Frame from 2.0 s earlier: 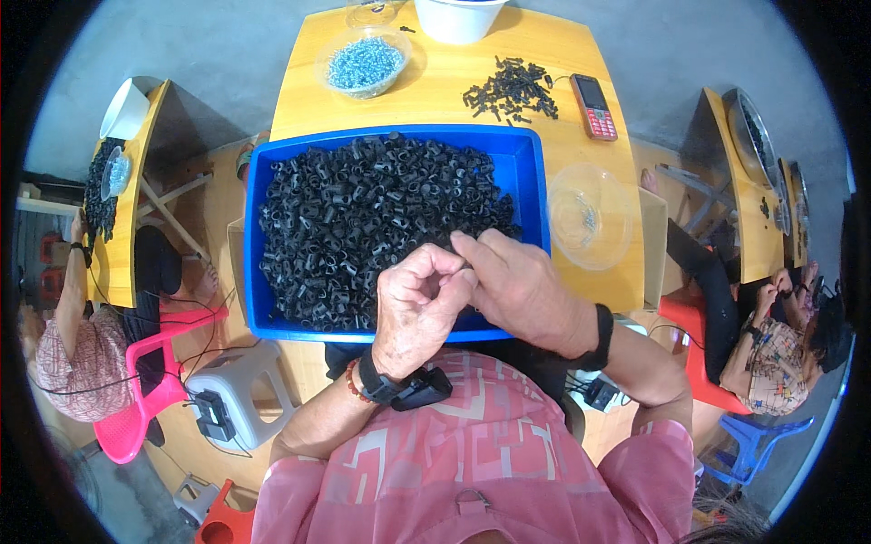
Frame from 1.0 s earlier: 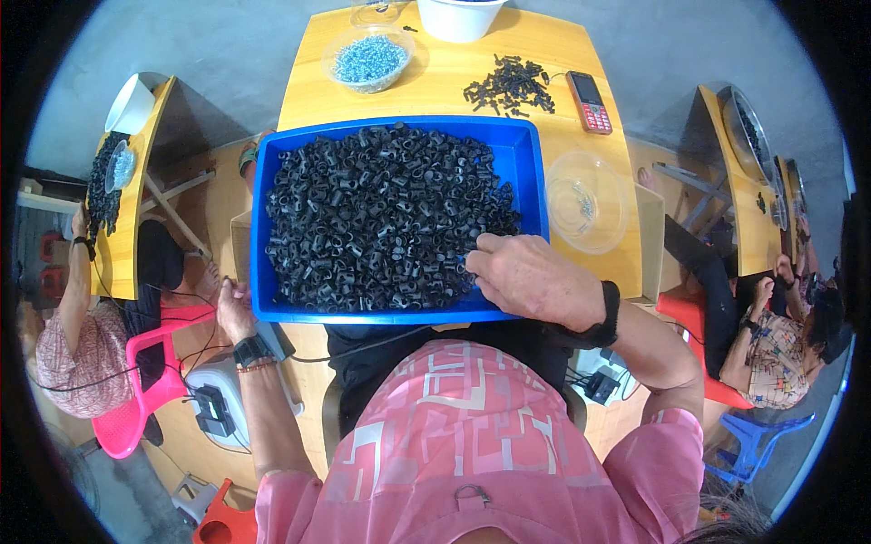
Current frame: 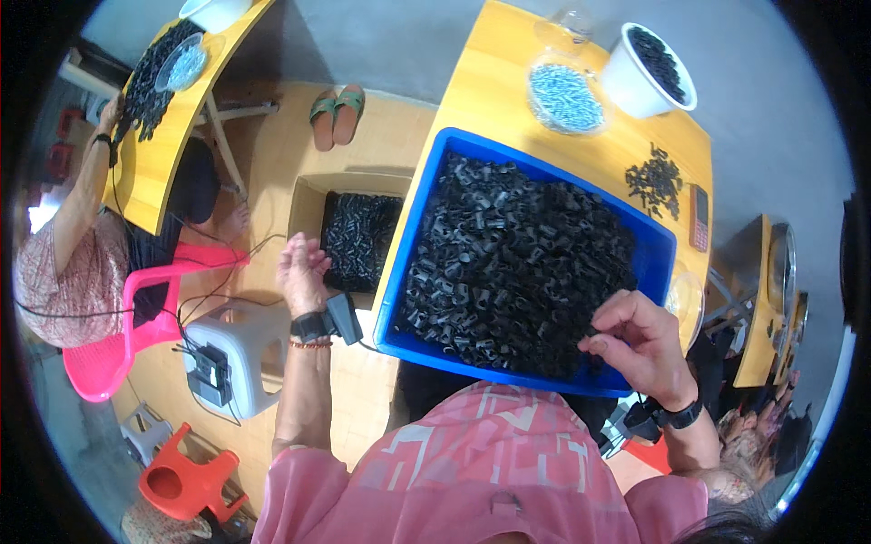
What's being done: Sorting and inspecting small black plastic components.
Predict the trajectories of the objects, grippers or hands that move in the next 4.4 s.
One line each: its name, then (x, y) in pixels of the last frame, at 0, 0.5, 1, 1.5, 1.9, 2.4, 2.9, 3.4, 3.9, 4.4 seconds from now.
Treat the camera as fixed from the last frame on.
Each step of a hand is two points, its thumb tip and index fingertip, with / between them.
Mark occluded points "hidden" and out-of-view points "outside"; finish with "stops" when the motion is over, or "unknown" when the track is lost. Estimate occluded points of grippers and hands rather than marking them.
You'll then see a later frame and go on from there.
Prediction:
small black plastic housing: (588, 337) (616, 343) (616, 371) (622, 339) (614, 334) stops
small metal spring: hidden hidden hidden hidden hidden (664, 317) (643, 319) (616, 334) stops
left hand: (300, 241)/(301, 238) (486, 336)/(495, 312) (611, 375)/(612, 364) (623, 346)/(622, 324) (614, 341)/(614, 326) (609, 346)/(609, 331) stops
right hand: (591, 343)/(601, 329) (618, 352)/(621, 340) (627, 378)/(626, 375) (672, 300)/(670, 294) (667, 295)/(665, 287) (670, 321)/(668, 308) (645, 324)/(646, 312) (620, 341)/(623, 334) (622, 346)/(624, 335) (628, 342)/(633, 337)

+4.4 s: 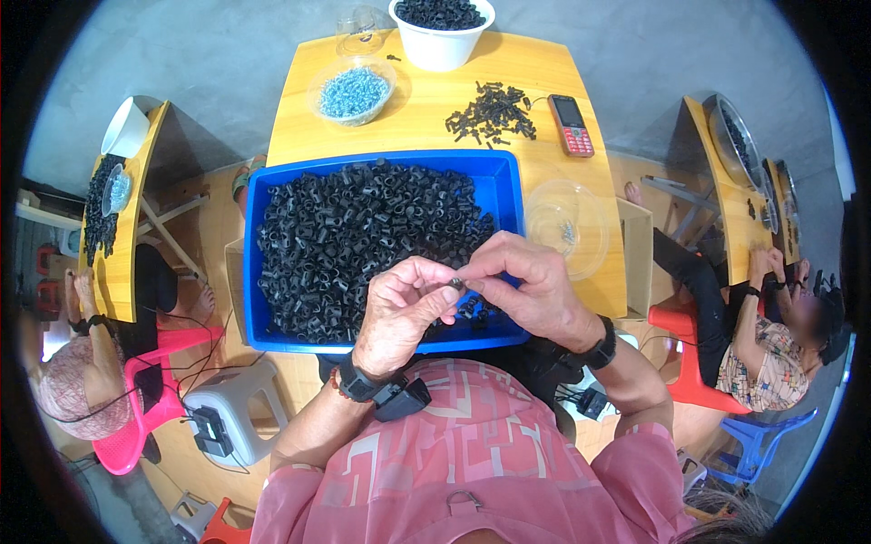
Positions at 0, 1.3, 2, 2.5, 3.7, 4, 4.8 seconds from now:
small black plastic housing: (456, 284) (454, 285) (453, 288) (453, 281) (434, 273) (438, 274) (428, 269)
left hand: (453, 290)/(452, 277) (452, 289)/(453, 279) (454, 293)/(455, 280) (449, 288)/(448, 273) (432, 278)/(432, 266) (436, 280)/(438, 264) (427, 275)/(429, 262)
right hand: (475, 282)/(469, 275) (469, 281)/(458, 273) (476, 271)/(468, 263) (466, 275)/(463, 267) (478, 316)/(474, 310) (476, 309)/(468, 301) (481, 288)/(477, 282)

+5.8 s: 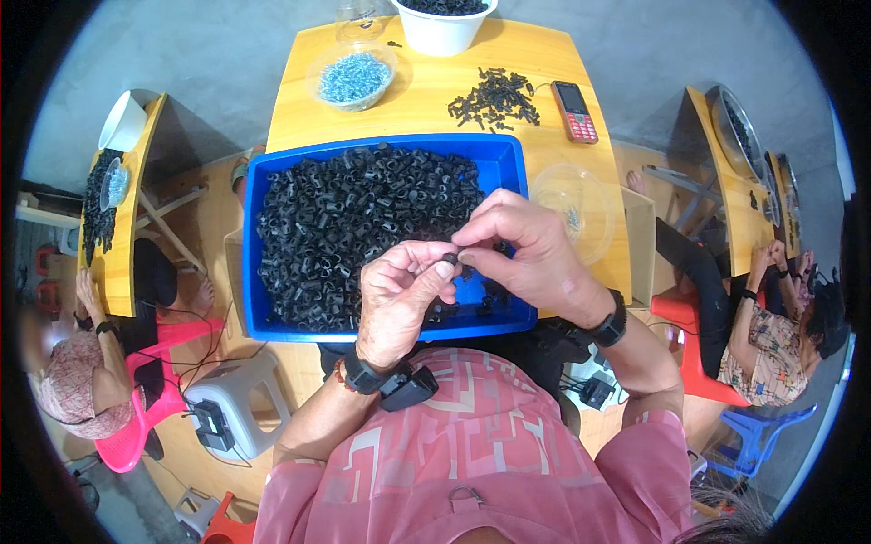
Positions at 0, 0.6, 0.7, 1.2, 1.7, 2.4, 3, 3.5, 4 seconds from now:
small black plastic housing: (449, 258) (451, 260) (451, 262) (450, 259) (447, 258) (450, 260) (452, 262) (450, 266) (412, 268)
left hand: (446, 265)/(449, 251) (448, 267)/(449, 254) (450, 270)/(451, 254) (450, 269)/(449, 253) (447, 263)/(446, 253) (450, 265)/(450, 261) (453, 272)/(453, 266) (452, 274)/(452, 268) (405, 275)/(410, 270)
right hand: (470, 253)/(468, 241) (463, 258)/(452, 241) (464, 256)/(456, 239) (471, 262)/(453, 246) (470, 256)/(451, 246) (454, 287)/(471, 263) (452, 282)/(454, 242) (450, 285)/(452, 249) (492, 225)/(500, 201)

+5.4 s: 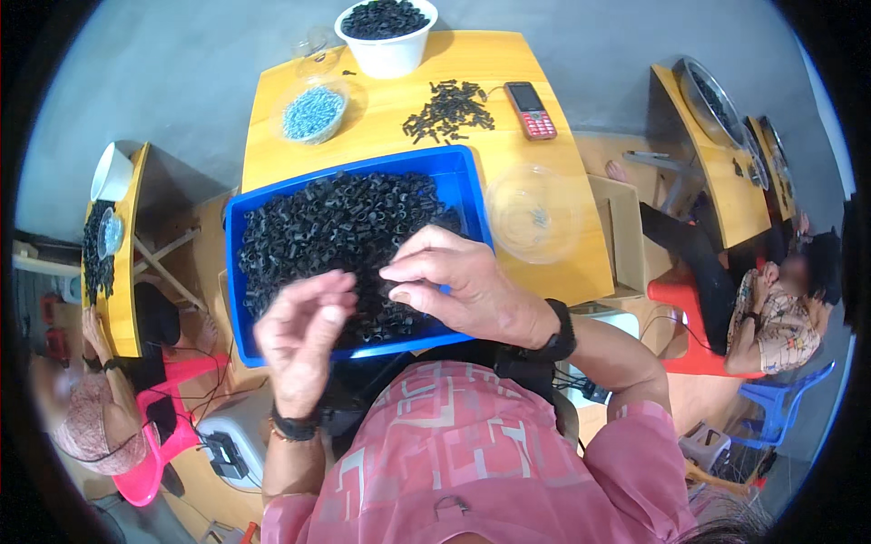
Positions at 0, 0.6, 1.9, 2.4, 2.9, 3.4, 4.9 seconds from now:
small black plastic housing: hidden (434, 285) (424, 279) (424, 277) (422, 276) (422, 276) (375, 263)
small metal spring: hidden hidden (489, 216) (484, 217) (472, 221) (460, 225) hidden
left hand: (336, 303)/(334, 278) (434, 290)/(436, 271) (425, 283)/(425, 268) (423, 282)/(424, 267) (422, 280)/(424, 266) (422, 280)/(423, 265) (371, 268)/(370, 249)
right hand: (404, 295)/(388, 276) (539, 218)/(538, 213) (495, 219)/(478, 202) (492, 216)/(475, 199) (480, 220)/(466, 207) (466, 226)/(458, 212) (443, 286)/(434, 281)

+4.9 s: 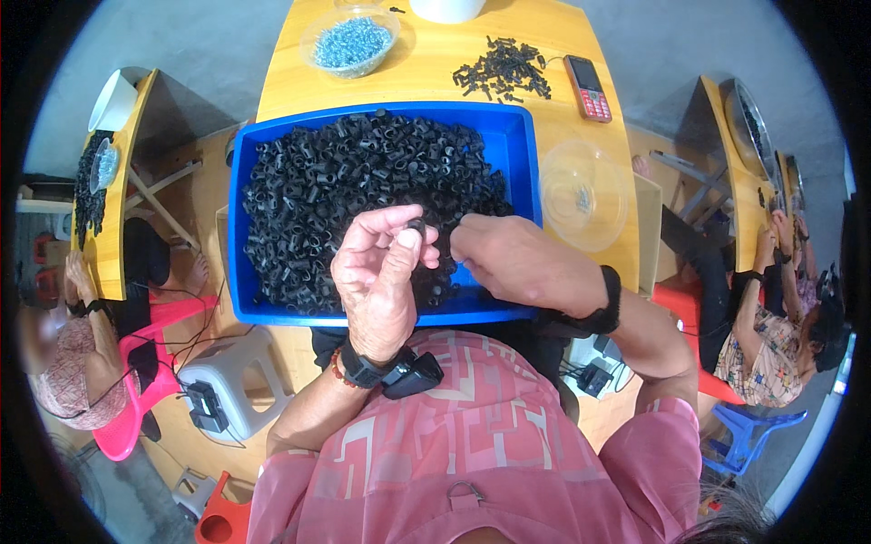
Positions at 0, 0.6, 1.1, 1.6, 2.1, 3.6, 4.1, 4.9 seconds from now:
small black plastic housing: (415, 227) (418, 230) (421, 228) (423, 229) (426, 227) (452, 240) (424, 232) (422, 230)
small metal spring: hidden hidden (478, 212) (494, 197) (502, 194) hidden hidden hidden
left hand: (410, 232)/(409, 209) (412, 234)/(413, 212) (417, 234)/(415, 211) (420, 233)/(418, 210) (423, 233)/(424, 212) (450, 246)/(449, 232) (424, 239)/(420, 214) (420, 237)/(418, 213)
right hand: (479, 263)/(470, 255) (481, 221)/(486, 201) (475, 222)/(473, 205) (497, 209)/(481, 183) (515, 192)/(494, 182) (478, 240)/(457, 225) (512, 196)/(503, 183) (486, 252)/(479, 244)

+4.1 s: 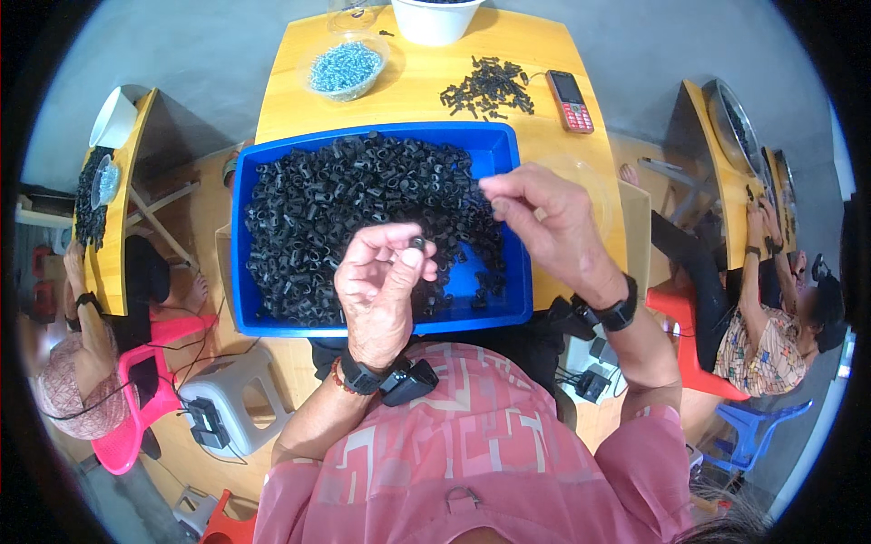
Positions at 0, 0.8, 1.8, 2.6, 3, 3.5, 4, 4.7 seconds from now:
small black plastic housing: (416, 245) (414, 243) (445, 253) (447, 254) (449, 250) (453, 250) stops
left hand: (417, 251)/(412, 228) (413, 249)/(411, 227) (444, 258)/(443, 244) (444, 264)/(442, 249) (443, 255)/(444, 248) (449, 258)/(447, 247) stops
right hand: (498, 208)/(489, 197) (476, 263)/(470, 256) (458, 252)/(459, 241) (462, 252)/(453, 238) (471, 260)/(458, 236) (471, 251)/(463, 237) (473, 253)/(470, 241) (472, 253)/(474, 242)

